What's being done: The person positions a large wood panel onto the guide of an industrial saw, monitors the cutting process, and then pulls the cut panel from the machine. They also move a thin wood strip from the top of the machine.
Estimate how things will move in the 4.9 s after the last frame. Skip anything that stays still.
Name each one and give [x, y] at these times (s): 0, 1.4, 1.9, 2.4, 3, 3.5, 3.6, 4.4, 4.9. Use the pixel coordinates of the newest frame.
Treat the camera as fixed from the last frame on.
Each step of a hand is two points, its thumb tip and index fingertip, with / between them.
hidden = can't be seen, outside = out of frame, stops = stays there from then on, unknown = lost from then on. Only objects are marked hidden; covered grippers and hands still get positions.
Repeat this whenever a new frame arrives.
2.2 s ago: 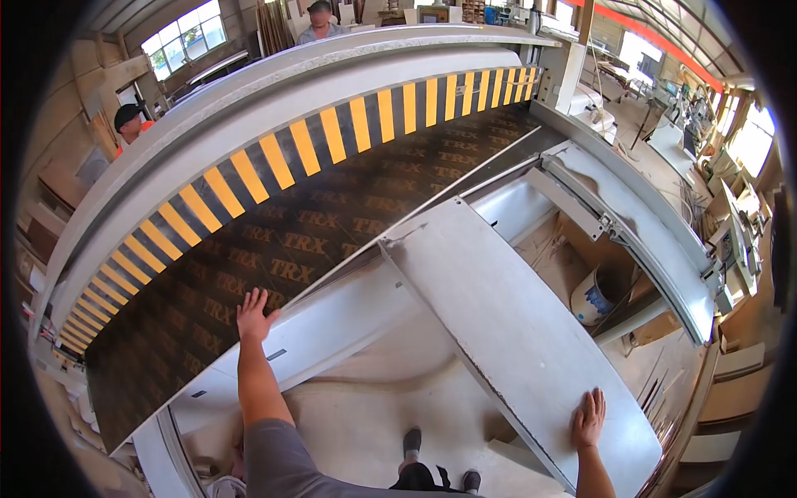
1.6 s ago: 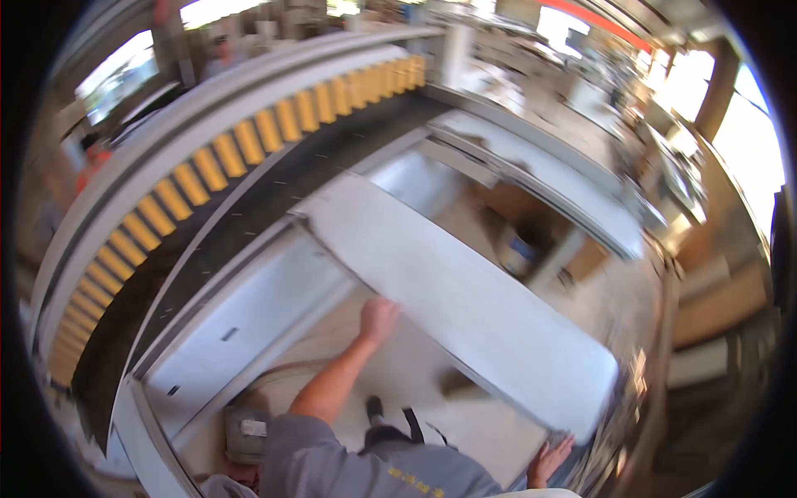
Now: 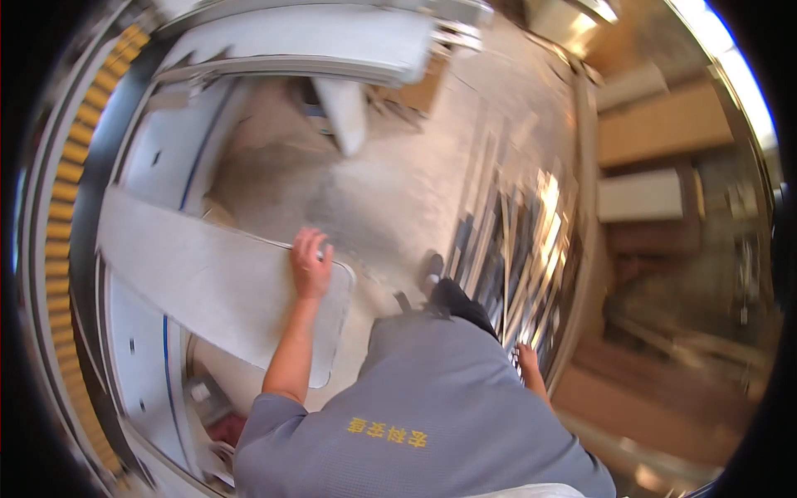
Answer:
left hand: [323, 250]/[317, 239] [171, 164]/[159, 162] [128, 189]/[117, 194] [123, 143]/[114, 143] [128, 148]/[123, 144] [123, 175]/[117, 173] stops
right hand: [510, 348]/[510, 345] [246, 69]/[244, 65] [208, 71]/[213, 57] [217, 63]/[222, 49] [220, 61]/[225, 49] [217, 63]/[223, 50] stops

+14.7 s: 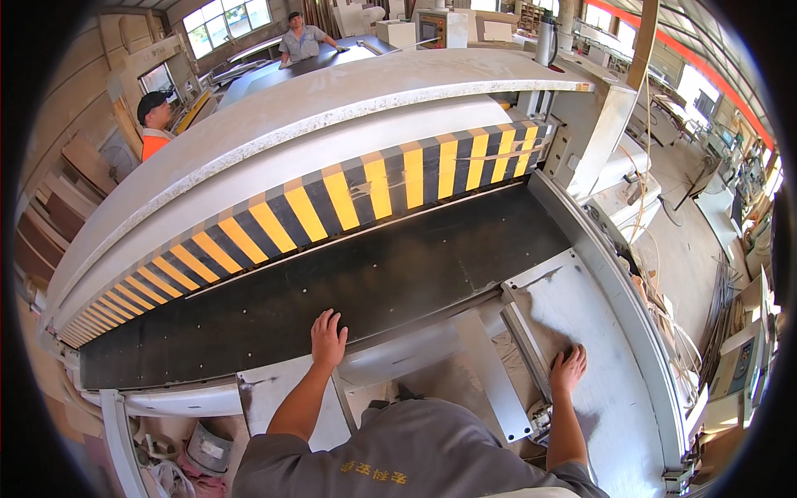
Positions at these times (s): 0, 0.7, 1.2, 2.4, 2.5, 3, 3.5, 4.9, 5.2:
right hand: [562, 354]/[576, 345] [569, 354]/[583, 345] [575, 350]/[590, 340] stops

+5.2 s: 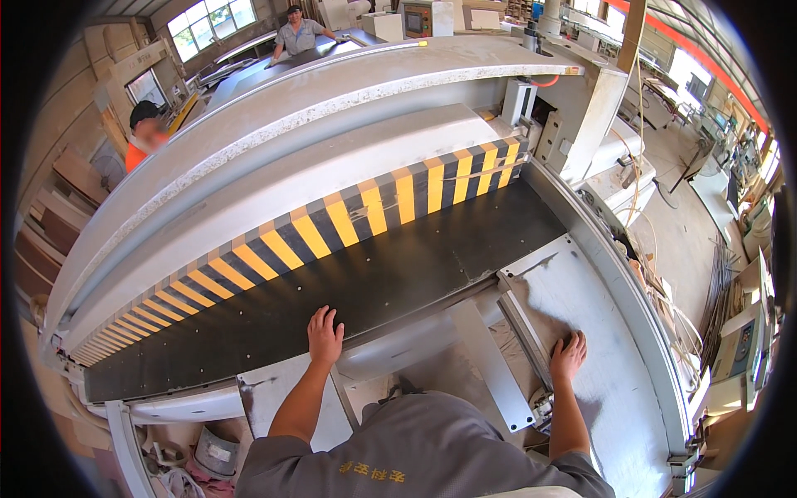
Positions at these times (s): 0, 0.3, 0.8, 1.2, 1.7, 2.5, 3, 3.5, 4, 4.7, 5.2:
long thin black wood strip: hidden hidden hidden hidden hidden hidden hidden [339, 255] [378, 326] [429, 408] [550, 340]
right hand: [562, 341]/[575, 332] [562, 341]/[575, 332] [561, 342]/[575, 332] [561, 341]/[575, 332] [561, 343]/[575, 333] [558, 343]/[570, 334] [555, 345]/[568, 334] [553, 351]/[565, 342] [552, 344]/[565, 335] [569, 314]/[576, 300] [535, 451]/[537, 447]

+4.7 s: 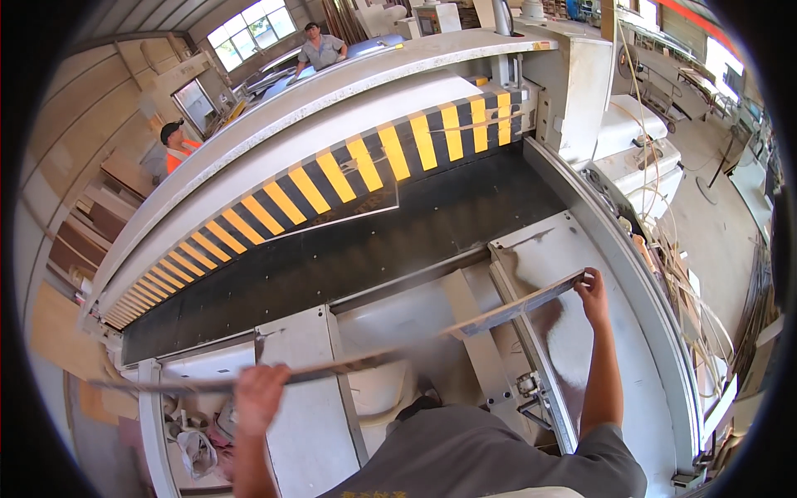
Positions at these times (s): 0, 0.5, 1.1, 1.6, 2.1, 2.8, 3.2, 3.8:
large black TRX plywood panel: [342, 212] [342, 212] hidden hidden hidden hidden hidden [283, 284]
long thin black wood strip: [386, 356] [485, 249] hidden hidden hidden hidden hidden hidden
left hand: [278, 385]/[285, 371] [554, 106]/[623, 98] [678, 398]/[694, 409] [371, 335]/[377, 321] [340, 318]/[338, 301] [323, 305]/[310, 289] [317, 280]/[306, 265] [317, 298]/[299, 288]
right hand: [577, 284]/[585, 268] [528, 449]/[533, 446] unknown

